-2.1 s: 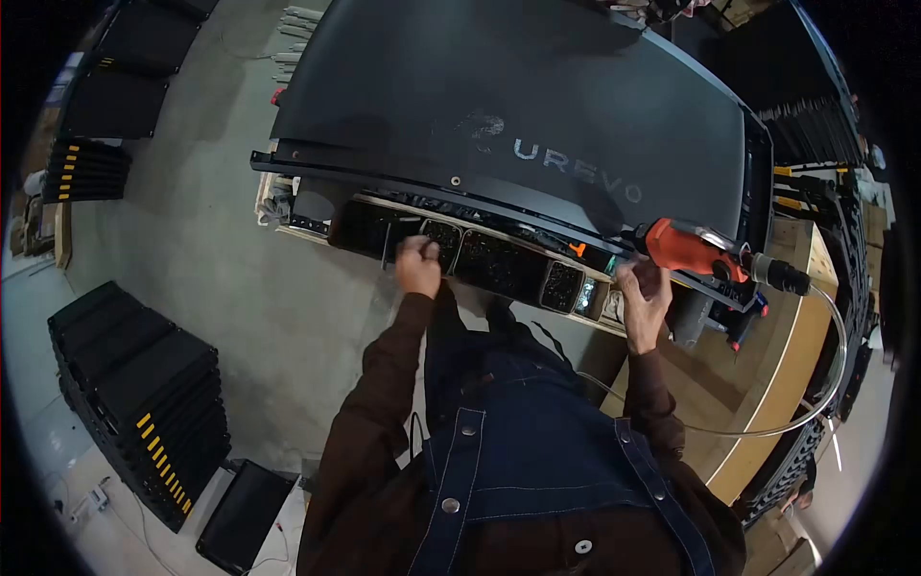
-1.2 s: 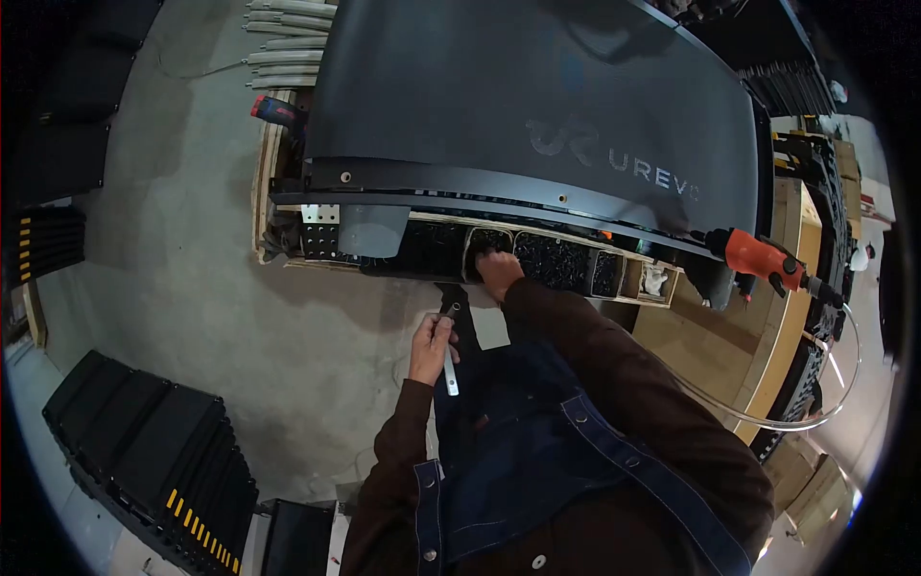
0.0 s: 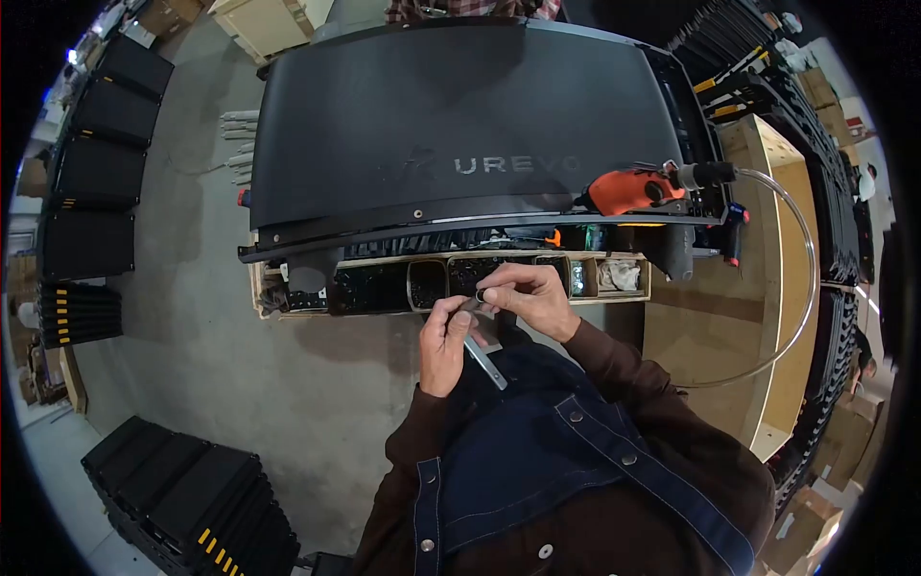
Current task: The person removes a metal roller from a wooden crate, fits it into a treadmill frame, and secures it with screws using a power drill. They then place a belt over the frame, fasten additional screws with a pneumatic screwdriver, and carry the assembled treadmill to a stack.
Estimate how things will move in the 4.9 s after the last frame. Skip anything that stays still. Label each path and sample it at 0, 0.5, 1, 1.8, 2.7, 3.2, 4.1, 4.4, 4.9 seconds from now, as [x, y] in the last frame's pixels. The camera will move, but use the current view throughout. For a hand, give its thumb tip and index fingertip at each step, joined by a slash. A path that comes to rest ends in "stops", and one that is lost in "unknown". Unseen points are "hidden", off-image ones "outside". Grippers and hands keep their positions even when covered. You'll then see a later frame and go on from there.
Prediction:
orange pneumatic screwdriver: [633, 190] [633, 190] [633, 190] [633, 190] [629, 175] [619, 177] [618, 179] [656, 195] [671, 305]
flat silver wrench: [482, 357] [575, 339] [574, 288] [560, 315] [558, 261] [563, 264] [385, 306] [385, 296] [385, 296]
left hand: [467, 312]/[469, 301] [563, 295]/[554, 287] [578, 292]/[575, 275] [572, 250]/[566, 257] [545, 212]/[552, 215] [554, 206]/[561, 209] [404, 278]/[399, 270] [483, 292]/[476, 277] [479, 283]/[479, 279]
right hand: [490, 295]/[481, 288] [584, 288]/[580, 277] [600, 281]/[601, 272] [600, 255]/[600, 246] [609, 199]/[608, 167] [604, 203]/[602, 167] [592, 174]/[605, 144] [669, 190]/[669, 155] [668, 296]/[679, 279]

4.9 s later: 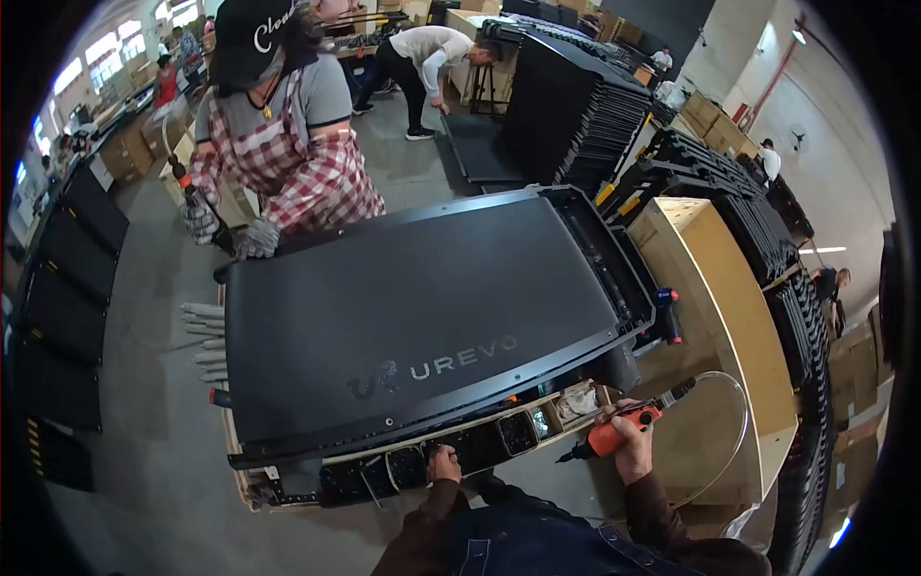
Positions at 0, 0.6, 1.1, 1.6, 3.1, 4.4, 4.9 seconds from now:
orange pneumatic screwdriver: [623, 428] [625, 429] [659, 379] [672, 352] [695, 316] [676, 299] [661, 343]
left hand: [453, 455]/[452, 452] [466, 442]/[473, 443] [542, 431]/[548, 423] [553, 442]/[553, 435] [616, 330]/[627, 336] [593, 394]/[592, 388] [591, 399]/[592, 391]
right hand: [618, 422]/[624, 404] [627, 417]/[630, 400] [656, 371]/[653, 354] [672, 344]/[667, 329] [682, 314]/[686, 296] [656, 302]/[657, 289] [659, 330]/[653, 321]

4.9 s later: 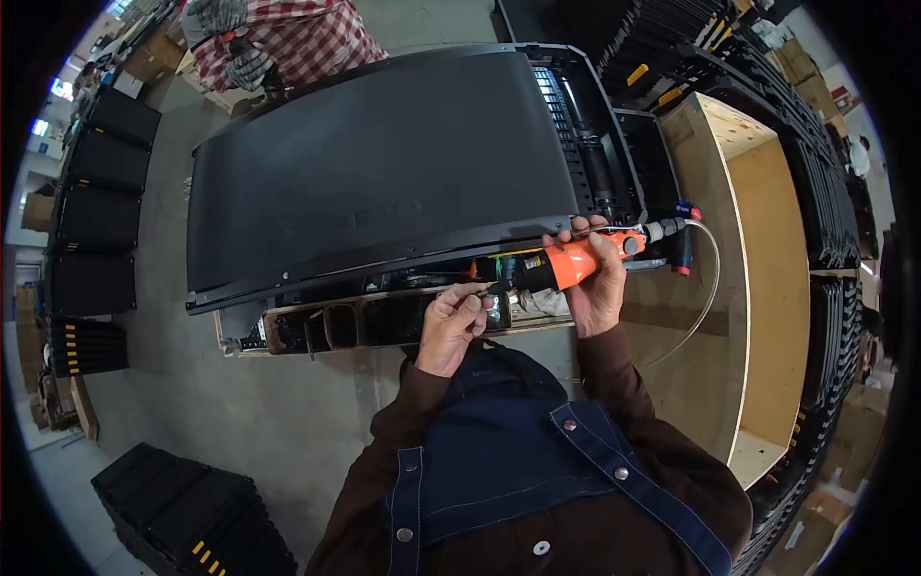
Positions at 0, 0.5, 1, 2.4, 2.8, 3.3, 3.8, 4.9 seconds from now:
orange pneumatic screwdriver: [590, 256] [417, 251] [285, 255] [228, 274] [231, 277] [208, 281] [249, 264] [155, 294]
left hand: [472, 298]/[483, 289] [344, 298]/[353, 296] [277, 286]/[289, 281] [294, 337]/[303, 329] [279, 342]/[293, 338] [254, 337]/[267, 326] [238, 336]/[243, 322] [231, 308]/[240, 315]
right hand: [595, 237]/[595, 222] [407, 232]/[416, 219] [271, 242]/[288, 216] [225, 280]/[221, 263] [223, 289]/[217, 268] [201, 293]/[200, 264] [240, 247]/[245, 235] [157, 308]/[152, 296]

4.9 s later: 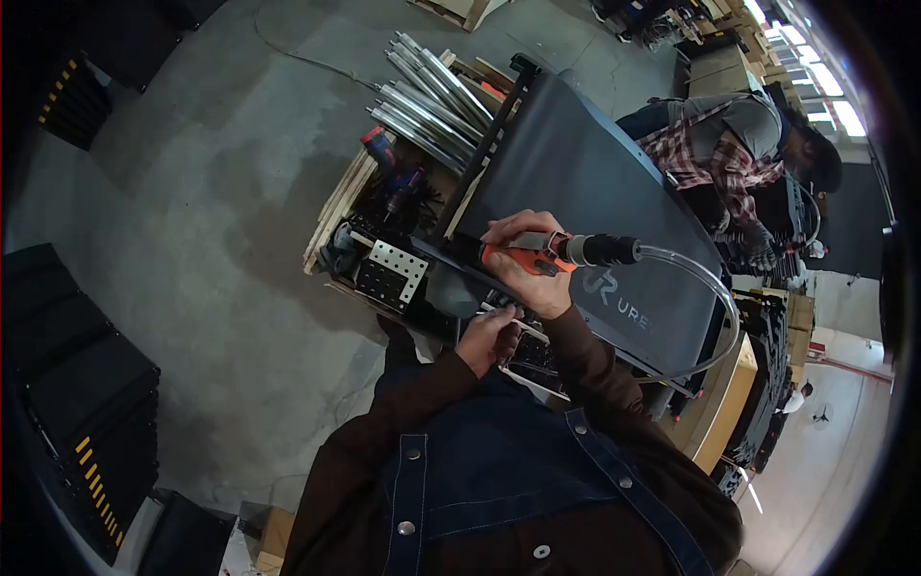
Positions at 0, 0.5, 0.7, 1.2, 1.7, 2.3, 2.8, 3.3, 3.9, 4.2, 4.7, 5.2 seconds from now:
orange pneumatic screwdriver: [535, 253] [532, 245] [542, 250] [640, 412] [630, 407] [624, 404] hidden hidden hidden hidden hidden hidden
metal roller with black pulley: hidden hidden hidden hidden hidden hidden hidden [619, 452] [643, 464] [703, 474] [691, 503] [674, 491]
clear bubble wrap: hidden hidden hidden hidden hidden hidden hidden [634, 456] [657, 463] [720, 467] [687, 503] hidden
left hand: [508, 301]/[516, 317] [525, 288]/[524, 294] [523, 282]/[517, 294] [515, 285]/[505, 287] [509, 276]/[501, 280] [662, 434]/[656, 430] [694, 480]/[695, 478] [680, 475]/[682, 473] [678, 472]/[680, 470] [711, 481]/[711, 474] [692, 505]/[687, 500] [675, 493]/[669, 490]
right hand: [491, 258]/[501, 235] [490, 259]/[497, 220] [494, 252]/[508, 222] [637, 402]/[642, 398] [622, 425]/[623, 416] [623, 411]/[620, 412] [687, 495]/[684, 489] [622, 450]/[609, 453] [640, 463]/[635, 463] [699, 479]/[696, 474] [701, 530]/[699, 530] [673, 529]/[671, 523]

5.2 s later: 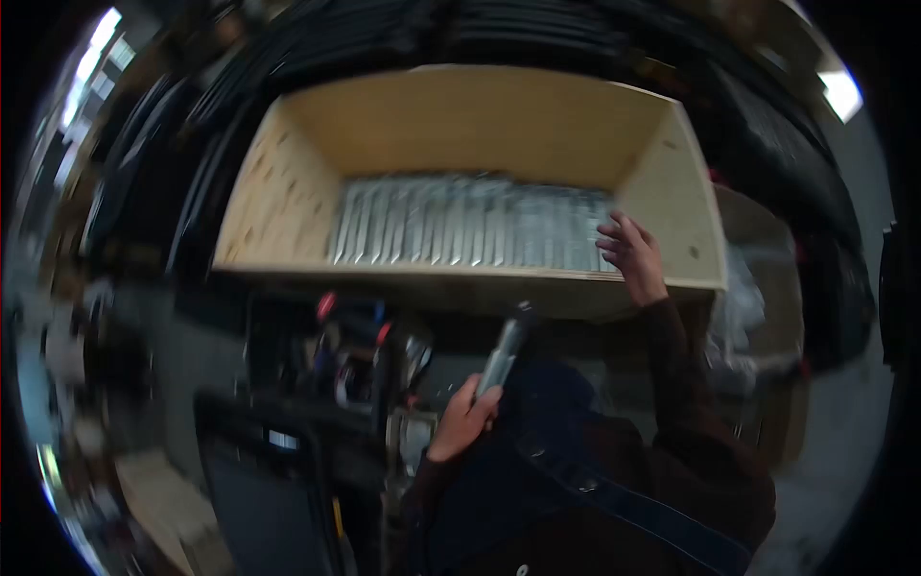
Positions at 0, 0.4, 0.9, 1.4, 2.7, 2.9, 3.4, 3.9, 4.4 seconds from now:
metal roller with black pulley: [498, 367] [369, 477] [303, 469] [291, 444] [366, 495] [366, 501] [317, 504] [201, 493] [188, 471]
black rubber drive belt loop: hidden hidden [298, 324] [249, 390] [310, 494] [321, 491] [283, 467] [190, 414] [170, 410]
left hand: [494, 392]/[495, 393] [362, 438]/[373, 426] [297, 469]/[306, 459] [280, 442]/[284, 431] [337, 482]/[325, 471] [335, 489]/[326, 477] [279, 501]/[293, 471] [173, 426]/[171, 434] [206, 477]/[201, 481]
right hand: [624, 218]/[609, 216] [309, 418]/[323, 431] [305, 324]/[309, 314] [244, 385]/[235, 377] [327, 499]/[315, 493] [333, 487]/[328, 477] [295, 474]/[277, 451] [192, 431]/[188, 415] [159, 425]/[175, 413]

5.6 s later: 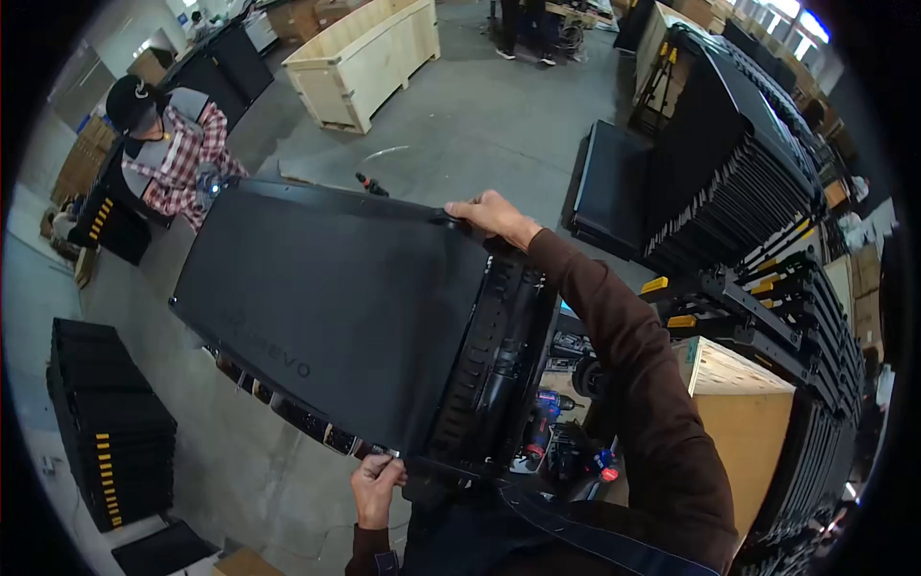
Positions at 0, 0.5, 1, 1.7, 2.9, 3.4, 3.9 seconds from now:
black UREVO treadmill deck: [360, 317] [360, 317] [360, 317] [360, 317] [404, 317] [384, 322] [369, 339]
metal roller with black pulley: [424, 343] [476, 348] [465, 352] [477, 361] [500, 331] [475, 358] [463, 372]
black rubber drive belt loop: hidden hidden hidden [516, 236] [545, 230] hidden hidden
left hand: [397, 462]/[395, 463] [433, 465]/[423, 463] [415, 460]/[408, 461] [438, 459]/[428, 460] [440, 451]/[430, 451] [442, 451]/[428, 453] [426, 473]/[420, 462]
right hand: [450, 203]/[473, 222] [514, 227]/[523, 242] [514, 225]/[521, 237] [515, 257]/[534, 247] [534, 247]/[546, 236] [492, 443]/[495, 441] [503, 443]/[509, 440]

